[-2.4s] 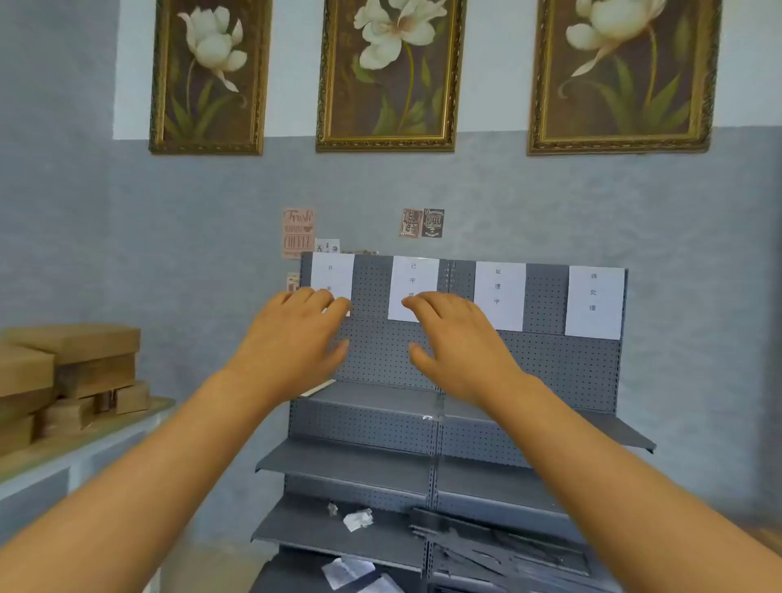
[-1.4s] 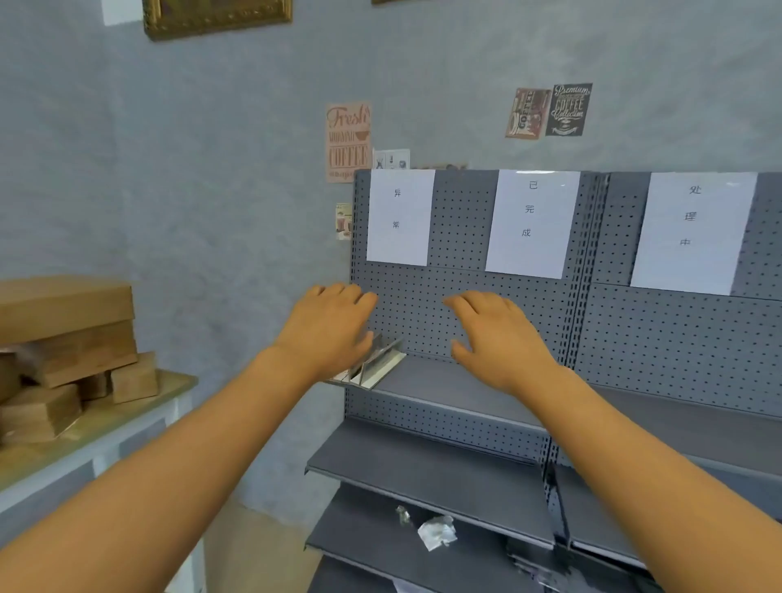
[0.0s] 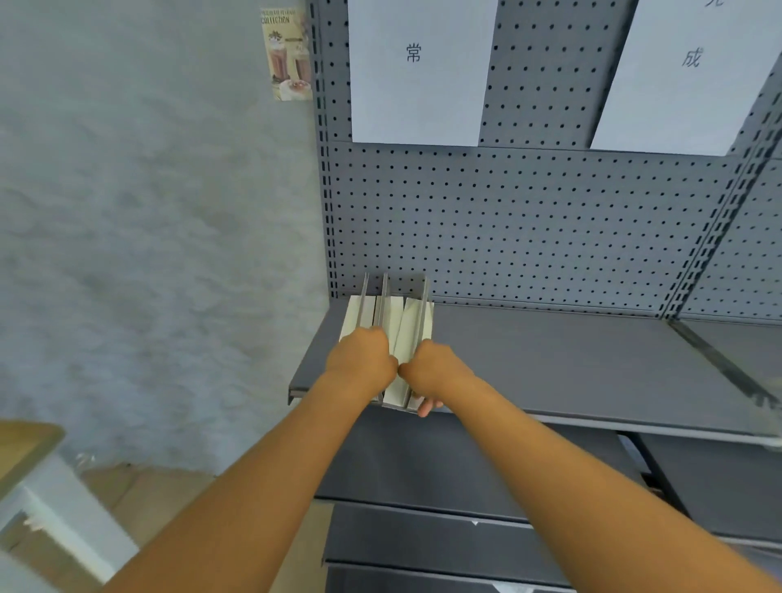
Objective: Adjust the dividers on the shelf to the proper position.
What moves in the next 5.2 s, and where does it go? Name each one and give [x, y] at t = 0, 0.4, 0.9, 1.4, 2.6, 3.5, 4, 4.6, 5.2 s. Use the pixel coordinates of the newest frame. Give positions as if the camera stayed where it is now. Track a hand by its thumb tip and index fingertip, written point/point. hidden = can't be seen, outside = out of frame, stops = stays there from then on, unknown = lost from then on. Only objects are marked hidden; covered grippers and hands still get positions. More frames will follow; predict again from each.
cream T-shaped shelf divider: [415, 336] [418, 335] [448, 318] [550, 298] outside outside outside outside outside
cream T-shaped shelf divider: [382, 324] [386, 327] [411, 315] [478, 284] outside outside outside outside outside
left hand: [385, 355]/[376, 350] [371, 378]/[370, 351] [380, 329]/[385, 318] [445, 297]/[439, 291] outside outside outside outside outside
right hand: [408, 371]/[414, 373] [434, 378]/[428, 371] [485, 344]/[479, 336] [610, 329]/[598, 314] outside outside outside outside outside

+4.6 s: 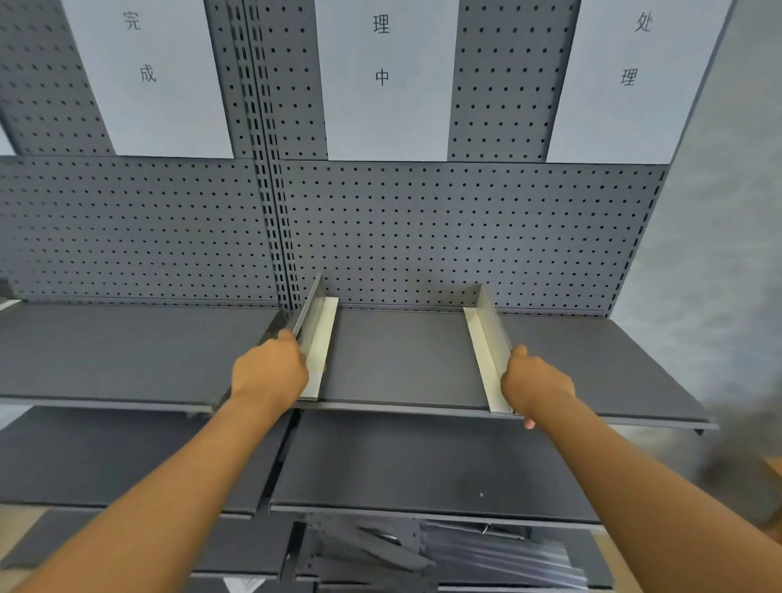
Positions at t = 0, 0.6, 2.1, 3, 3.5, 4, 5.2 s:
cream T-shaped shelf divider: [490, 350] [505, 332] stops
cream T-shaped shelf divider: [315, 339] [281, 340] [278, 345] [275, 329] stops
cream T-shaped shelf divider: [7, 300] [7, 300] [7, 300] [7, 300] [7, 300] [7, 300] outside
left hand: [285, 349]/[281, 348] [240, 357]/[240, 358] [227, 360]/[230, 355] [60, 413]/[49, 397] outside outside outside
right hand: [522, 376]/[518, 364] [382, 350]/[379, 332] [348, 372]/[349, 352] [201, 381]/[199, 359] outside outside outside

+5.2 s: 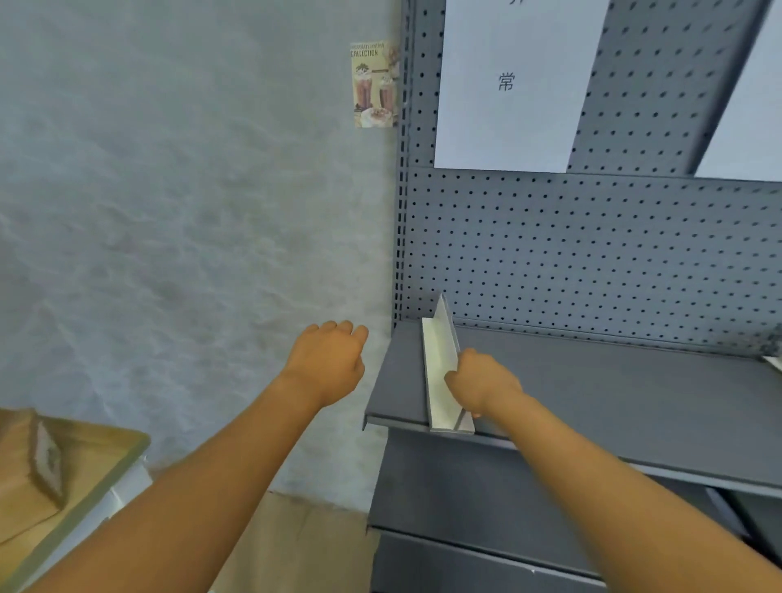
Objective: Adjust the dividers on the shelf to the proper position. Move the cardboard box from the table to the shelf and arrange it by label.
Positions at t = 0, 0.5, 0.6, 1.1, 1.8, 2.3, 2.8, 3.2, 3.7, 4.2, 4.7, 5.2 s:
cream T-shaped shelf divider: [442, 367] [581, 375] [622, 384] [688, 400] [624, 392] [630, 404] stops
left hand: [359, 345]/[360, 333] [512, 345]/[506, 329] [540, 352]/[532, 339] [595, 360]/[583, 345] [534, 372]/[524, 363] [526, 349]/[519, 331] [441, 367]/[428, 347] outside/[320, 555] unknown
right hand: [459, 372]/[461, 369] [608, 378]/[603, 369] [651, 385]/[647, 380] [711, 400]/[702, 394] [631, 400]/[631, 389] [605, 362]/[590, 333] [538, 354]/[508, 323] [470, 487]/[427, 442] unknown

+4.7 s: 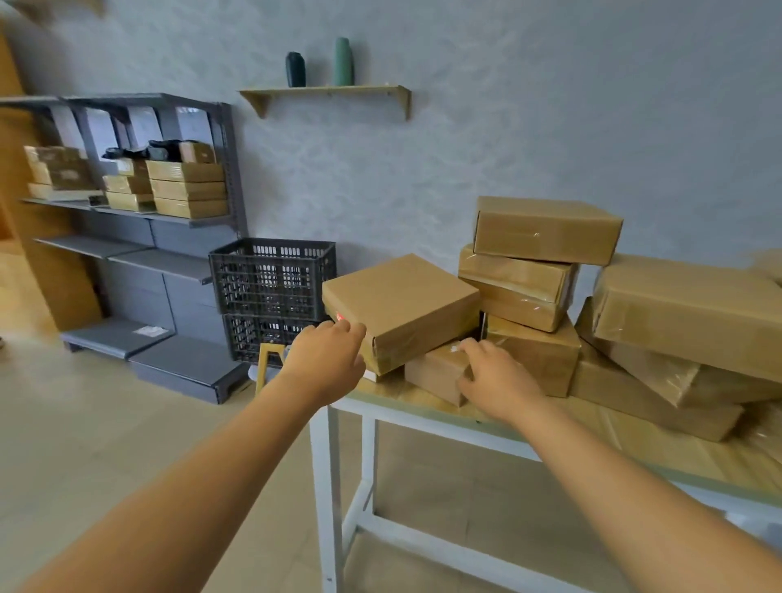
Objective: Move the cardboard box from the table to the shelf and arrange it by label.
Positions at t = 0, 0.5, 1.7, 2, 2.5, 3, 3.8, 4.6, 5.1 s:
large flat cardboard box with shipping label and red stickers: [401, 306] [397, 309] [388, 289] [379, 260] [405, 252] [567, 360] outside [671, 357] [647, 306]
left hand: [362, 348]/[361, 331] [343, 293]/[344, 283] [340, 269]/[342, 280] [323, 239]/[329, 249] [338, 229]/[351, 230] [439, 288]/[458, 281] outside [538, 269]/[581, 304] [528, 256]/[554, 280]
right hand: [459, 372]/[456, 345] [425, 319]/[448, 320] [391, 287]/[426, 288] [372, 261]/[419, 255] [390, 258]/[449, 250] [593, 432]/outside unknown

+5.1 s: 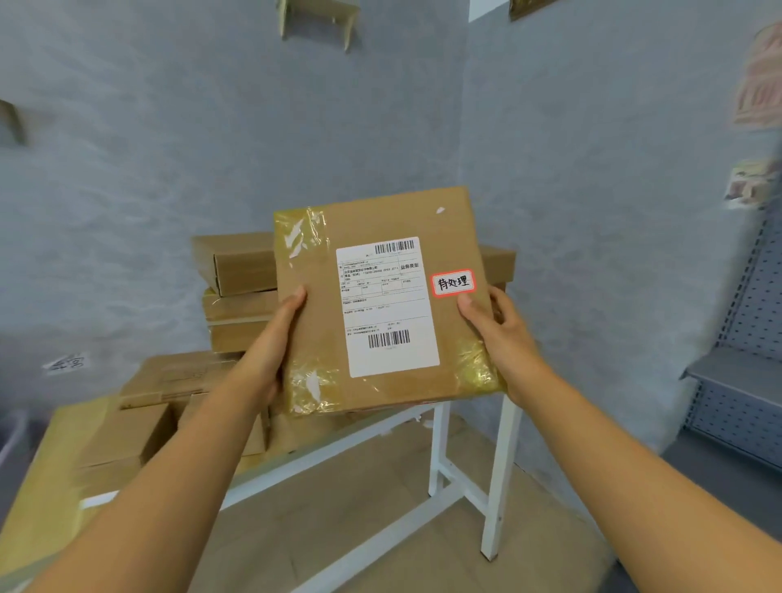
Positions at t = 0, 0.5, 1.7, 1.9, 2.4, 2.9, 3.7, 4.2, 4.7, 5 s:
large flat cardboard box with shipping label and red stickers: [385, 301] [539, 306] hidden hidden hidden hidden hidden hidden hidden hidden
left hand: [305, 289]/[324, 302] [464, 278]/[474, 291] outside outside unknown
right hand: [457, 296]/[469, 283] [629, 313]/[640, 316] unknown

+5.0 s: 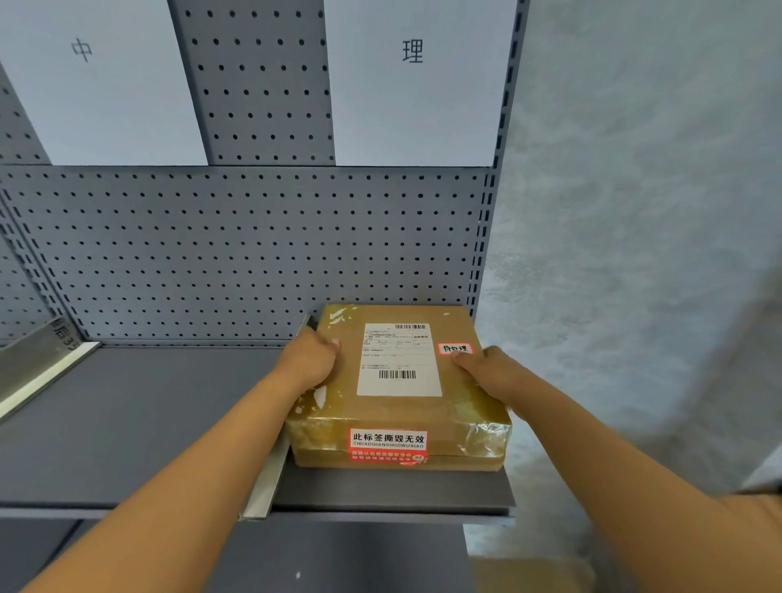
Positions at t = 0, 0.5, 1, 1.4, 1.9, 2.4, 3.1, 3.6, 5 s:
large flat cardboard box with shipping label and red stickers: [398, 381] [398, 402] [398, 402] hidden hidden hidden hidden hidden hidden
left hand: [334, 337]/[321, 339] [218, 329]/[216, 306] outside unknown
right hand: [452, 351]/[469, 359] [304, 330]/[287, 297] outside unknown

